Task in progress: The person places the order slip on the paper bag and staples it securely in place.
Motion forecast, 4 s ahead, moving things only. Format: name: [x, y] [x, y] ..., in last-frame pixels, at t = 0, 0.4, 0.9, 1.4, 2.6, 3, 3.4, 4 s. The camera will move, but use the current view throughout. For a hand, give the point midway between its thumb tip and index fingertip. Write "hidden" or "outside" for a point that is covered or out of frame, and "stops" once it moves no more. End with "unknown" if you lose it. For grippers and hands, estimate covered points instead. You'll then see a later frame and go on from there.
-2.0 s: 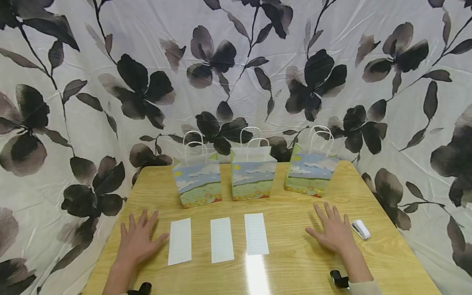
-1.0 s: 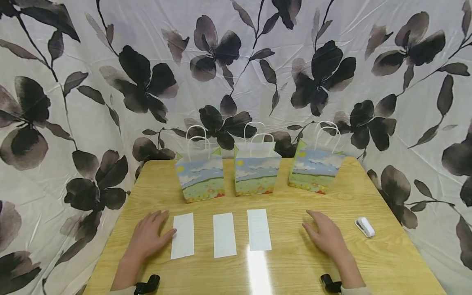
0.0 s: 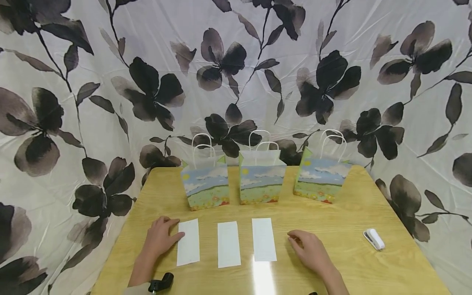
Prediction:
white paper order slip: [188, 242] [189, 240] [188, 239] [187, 239] [191, 211] [195, 202] [197, 189] [198, 186]
left hand: [176, 224] [177, 223] [177, 222] [174, 224] [176, 203] [180, 193] [184, 182] [184, 180]
right hand: [280, 236] [278, 236] [284, 230] [323, 220] [330, 219] [306, 216] [282, 214] [238, 206]

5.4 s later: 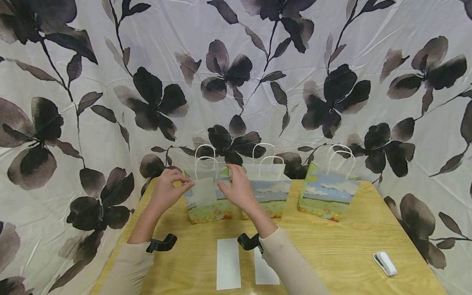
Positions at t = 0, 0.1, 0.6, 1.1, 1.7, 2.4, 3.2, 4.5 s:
right hand: [215, 173] [214, 172] [211, 173] [209, 172] [206, 174] [207, 175] [207, 172] [360, 226]

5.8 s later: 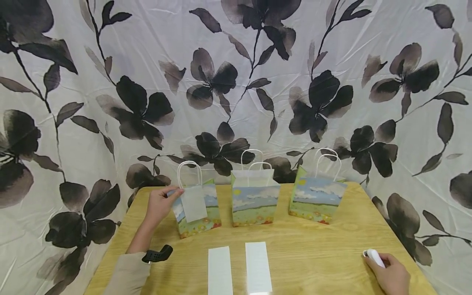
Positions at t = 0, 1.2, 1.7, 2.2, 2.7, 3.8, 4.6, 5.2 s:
small white stapler: [374, 259] [313, 240] [284, 229] [248, 226] [228, 212] [191, 185] stops
right hand: [362, 254] [302, 228] [269, 225] [234, 224] [215, 211] [183, 185] [182, 185] [180, 189]

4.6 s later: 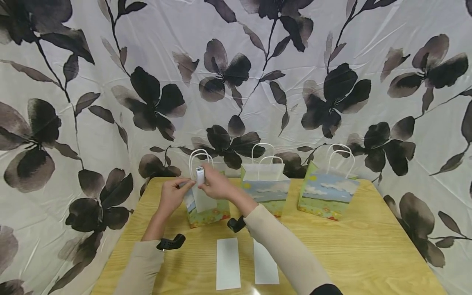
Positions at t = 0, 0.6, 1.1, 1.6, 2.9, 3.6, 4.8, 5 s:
small white stapler: [201, 176] [200, 178] [198, 177] [200, 177] [201, 179] [219, 189] [309, 215] [325, 219]
left hand: [189, 181] [189, 181] [188, 181] [191, 181] [189, 181] [191, 180] [175, 204] [179, 218]
right hand: [193, 177] [190, 182] [190, 182] [192, 183] [190, 183] [203, 190] [294, 213] [309, 215]

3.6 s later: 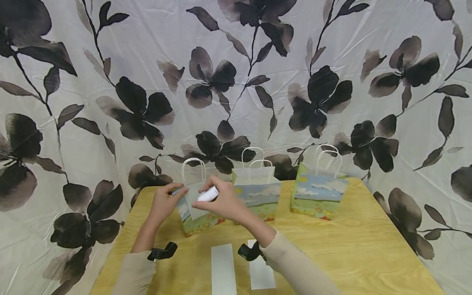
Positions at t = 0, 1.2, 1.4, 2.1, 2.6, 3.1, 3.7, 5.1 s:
small white stapler: [208, 195] [300, 215] [316, 219] [341, 233] [346, 238] [343, 242] stops
left hand: [182, 187] [166, 212] [171, 226] [184, 246] [190, 251] [195, 249] [204, 243] [209, 243]
right hand: [193, 196] [284, 214] [300, 216] [324, 227] [330, 232] [328, 235] [327, 236] [306, 233]

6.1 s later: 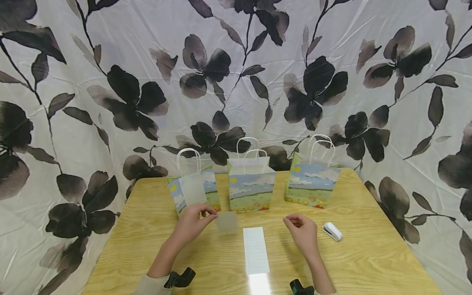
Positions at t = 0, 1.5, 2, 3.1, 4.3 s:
white paper order slip: [226, 221] [246, 190] [244, 189] [248, 190] [250, 190]
left hand: [211, 215] [231, 179] [228, 179] [231, 175] [236, 174]
right hand: [276, 218] [259, 165] [249, 168] [244, 169] [248, 174]

